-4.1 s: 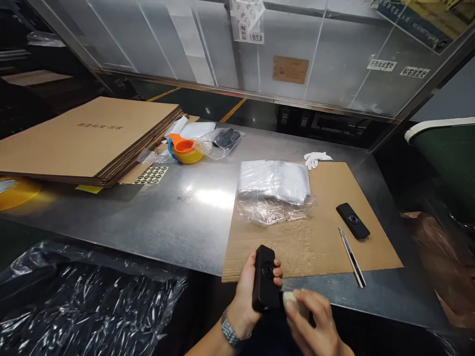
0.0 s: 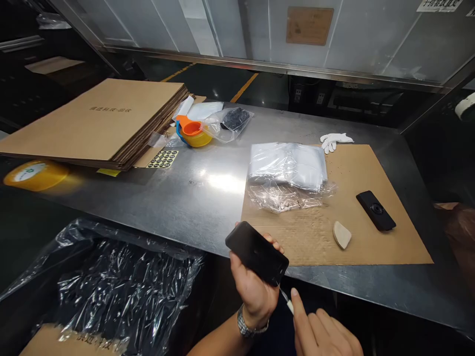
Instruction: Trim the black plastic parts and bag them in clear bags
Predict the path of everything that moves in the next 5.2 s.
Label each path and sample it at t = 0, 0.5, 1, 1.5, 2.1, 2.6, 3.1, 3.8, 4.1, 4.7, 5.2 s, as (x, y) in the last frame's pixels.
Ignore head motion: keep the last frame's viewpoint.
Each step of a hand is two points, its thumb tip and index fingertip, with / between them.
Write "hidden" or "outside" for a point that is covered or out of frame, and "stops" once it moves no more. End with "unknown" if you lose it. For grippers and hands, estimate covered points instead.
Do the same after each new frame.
black plastic housing: (257, 253) (252, 256) (256, 254) (269, 255) (271, 258) (273, 260) (277, 260) (280, 261) (280, 261) (289, 264) (298, 273)
cream utility knife: (291, 308) (288, 308) (302, 299) (314, 290) (313, 299) (315, 298) (316, 298) (316, 297) (314, 298) (345, 269) (315, 298)
left hand: (234, 247)/(261, 237) (229, 254)/(233, 229) (235, 252)/(248, 231) (251, 239)/(278, 241) (253, 240)/(282, 244) (254, 244)/(278, 240) (261, 238)/(288, 246) (267, 241)/(291, 251) (266, 243)/(289, 246) (280, 241)/(304, 257) (293, 252)/(306, 273)

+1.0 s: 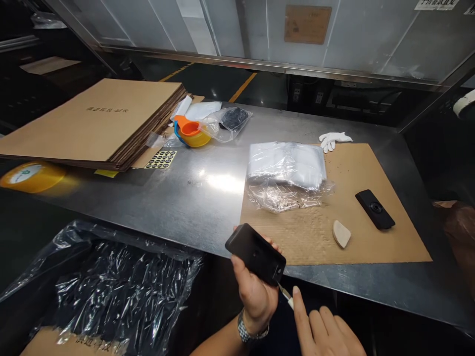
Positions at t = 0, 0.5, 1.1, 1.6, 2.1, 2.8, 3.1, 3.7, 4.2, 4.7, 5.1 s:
black plastic housing: (255, 254) (268, 255) (270, 258) (272, 260) (276, 260) (279, 261) (280, 261) (289, 263) (298, 272) (305, 293) (299, 276)
cream utility knife: (301, 299) (313, 290) (312, 299) (314, 298) (315, 298) (315, 297) (313, 298) (344, 269) (314, 297) (344, 245) (362, 235)
left hand: (234, 252)/(247, 231) (250, 239)/(277, 241) (252, 240)/(281, 244) (253, 244)/(277, 240) (261, 239)/(287, 246) (266, 241)/(290, 250) (265, 243)/(288, 246) (280, 241)/(303, 257) (292, 252)/(306, 272) (300, 262)/(320, 291) (291, 249)/(315, 271)

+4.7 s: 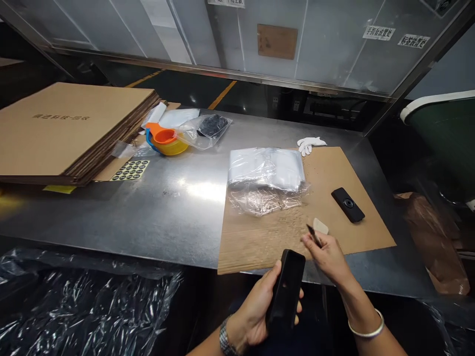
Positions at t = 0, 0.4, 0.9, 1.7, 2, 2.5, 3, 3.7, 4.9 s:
black plastic housing: (286, 290) (281, 274) (286, 280) (275, 266) (281, 258) (281, 229) (280, 234) stops
cream utility knife: (315, 237) (334, 228) (345, 237) stops
left hand: (281, 260)/(301, 285) (272, 249)/(295, 267) (276, 252)/(289, 257) (263, 244)/(277, 248) (275, 236)/(278, 233) (277, 225)/(269, 210) (286, 190)/(288, 190) (287, 189)/(287, 192) (283, 202)/(283, 212)
right hand: (305, 238)/(307, 245) (329, 233)/(330, 226) (292, 256)/(294, 255) (284, 282)/(282, 271) (294, 220)/(292, 228) (281, 192)/(284, 190) (283, 194)/(284, 193) (294, 195)/(295, 200) (300, 200)/(299, 203)

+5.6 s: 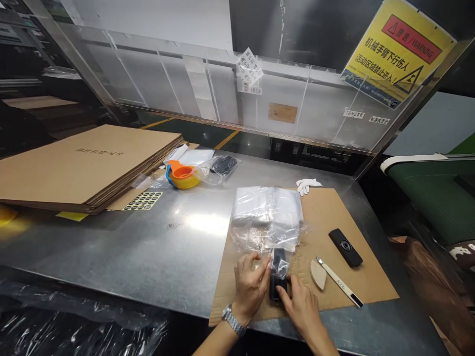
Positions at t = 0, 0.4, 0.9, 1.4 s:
black plastic housing: (279, 276) (285, 308) (296, 322) (293, 316)
small clear plastic bag: (281, 259) (280, 261) (285, 282) (284, 290)
left hand: (264, 263)/(269, 253) (270, 264)/(274, 259) (277, 281)/(283, 277) (276, 296)/(282, 288)
right hand: (284, 282)/(287, 281) (297, 306)/(297, 314) (306, 319)/(306, 332) (302, 323)/(302, 324)

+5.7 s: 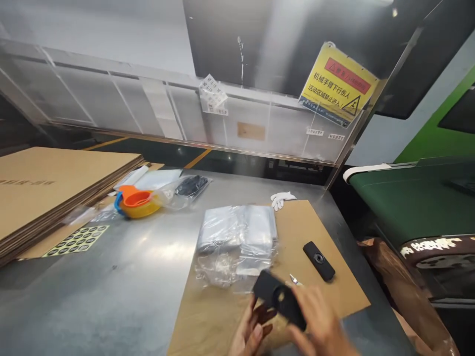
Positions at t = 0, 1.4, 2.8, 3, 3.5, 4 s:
black plastic housing: (280, 299) outside outside outside outside outside
right hand: (297, 315)/(295, 280) outside outside outside/(262, 350) outside/(242, 340) outside

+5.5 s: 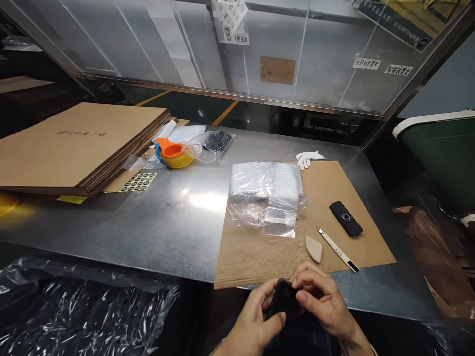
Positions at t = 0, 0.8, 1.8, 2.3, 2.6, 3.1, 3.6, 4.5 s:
black plastic housing: (286, 311) (269, 294) (249, 268) (248, 268) (246, 268) (236, 271) (224, 277) (236, 270)
cream utility knife: (338, 250) (334, 244) hidden hidden hidden (272, 311) (263, 320) (286, 300)
left hand: (294, 315)/(298, 289) (265, 261)/(276, 251) (229, 246)/(242, 229) (227, 249)/(236, 231) (224, 251)/(232, 232) (209, 261)/(216, 238) (187, 284)/(191, 250) (210, 260)/(218, 239)
right hand: (299, 296)/(293, 292) (330, 247)/(327, 244) unknown

